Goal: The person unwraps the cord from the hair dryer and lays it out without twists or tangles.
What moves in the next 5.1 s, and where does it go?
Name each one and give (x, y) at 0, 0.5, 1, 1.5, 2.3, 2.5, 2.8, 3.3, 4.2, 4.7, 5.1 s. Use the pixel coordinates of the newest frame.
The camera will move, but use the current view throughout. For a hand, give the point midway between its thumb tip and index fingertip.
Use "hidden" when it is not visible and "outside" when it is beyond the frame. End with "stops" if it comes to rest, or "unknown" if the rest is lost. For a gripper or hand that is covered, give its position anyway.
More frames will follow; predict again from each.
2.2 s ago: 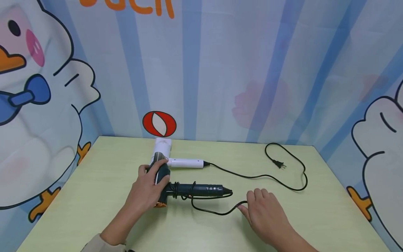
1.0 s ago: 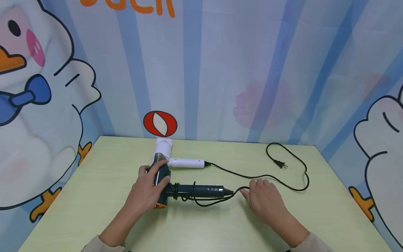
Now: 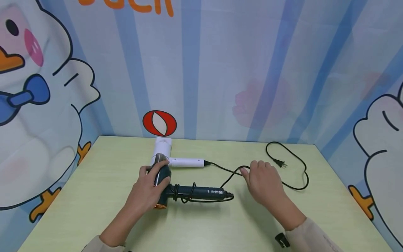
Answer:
black power cord of the dark teal hair dryer: (229, 179) (226, 174) (227, 173) (229, 181) (228, 206) (228, 207) (228, 211) (229, 216) (229, 207) (231, 200) (234, 193)
right hand: (245, 171) (246, 165) (248, 167) (251, 172) (249, 186) (248, 187) (248, 190) (248, 197) (253, 188) (253, 185) (253, 181)

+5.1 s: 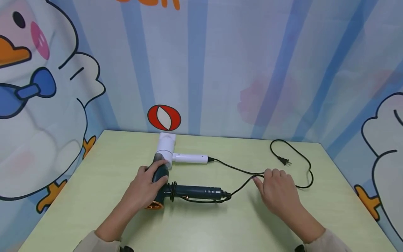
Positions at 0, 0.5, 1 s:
black power cord of the dark teal hair dryer: (237, 190) (236, 184) (233, 179)
right hand: (257, 179) (257, 173) (256, 166)

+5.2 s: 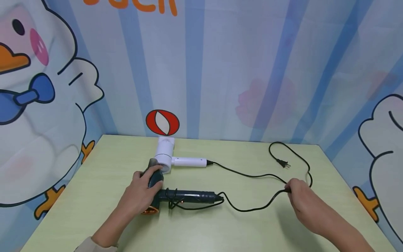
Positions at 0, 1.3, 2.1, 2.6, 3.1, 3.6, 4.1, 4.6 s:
black power cord of the dark teal hair dryer: (249, 210) (248, 204) (251, 205) (249, 207) (249, 207) (249, 207) (249, 207) (239, 216)
right hand: (279, 187) (298, 199) (302, 203) (281, 187) (256, 188) (245, 189) (234, 196) (233, 204)

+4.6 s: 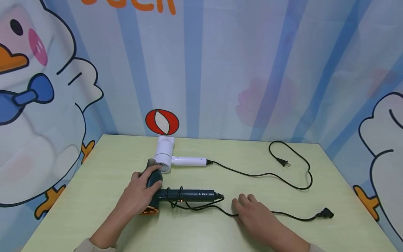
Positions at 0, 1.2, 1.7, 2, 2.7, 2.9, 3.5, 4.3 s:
black power cord of the dark teal hair dryer: (238, 215) (236, 207) (238, 194) (240, 187) (238, 174) (238, 171) (238, 165) (237, 174)
right hand: (233, 203) (236, 204) (239, 192) (240, 185) (242, 177) (245, 174) (248, 167) (248, 171)

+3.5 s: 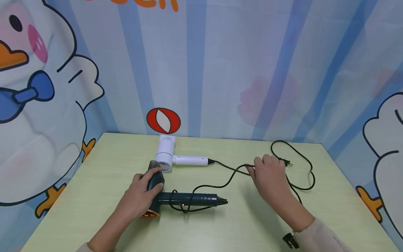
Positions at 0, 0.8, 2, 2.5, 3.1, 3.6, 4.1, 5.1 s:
dark teal hair dryer: (170, 197) (170, 195) (168, 191) (168, 190) (168, 189) (168, 189) (168, 189) (169, 192)
black power cord of the dark teal hair dryer: (241, 166) (242, 176) (241, 194) (239, 201) (238, 206) (238, 207) (238, 204) (238, 187)
left hand: (165, 172) (165, 171) (162, 167) stops
right hand: (250, 167) (251, 172) (247, 188) (243, 198) (241, 204) (242, 205) (242, 202) (244, 189)

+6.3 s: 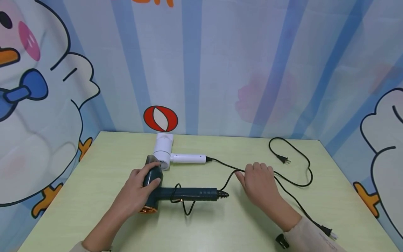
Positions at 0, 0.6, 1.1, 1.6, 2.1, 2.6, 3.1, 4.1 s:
black power cord of the dark teal hair dryer: (234, 172) (230, 171) (227, 171) (225, 168) (224, 164) (224, 166) (224, 168) (230, 185)
right hand: (240, 174) (239, 169) (238, 165) (239, 159) (241, 156) (241, 156) (243, 158) (250, 170)

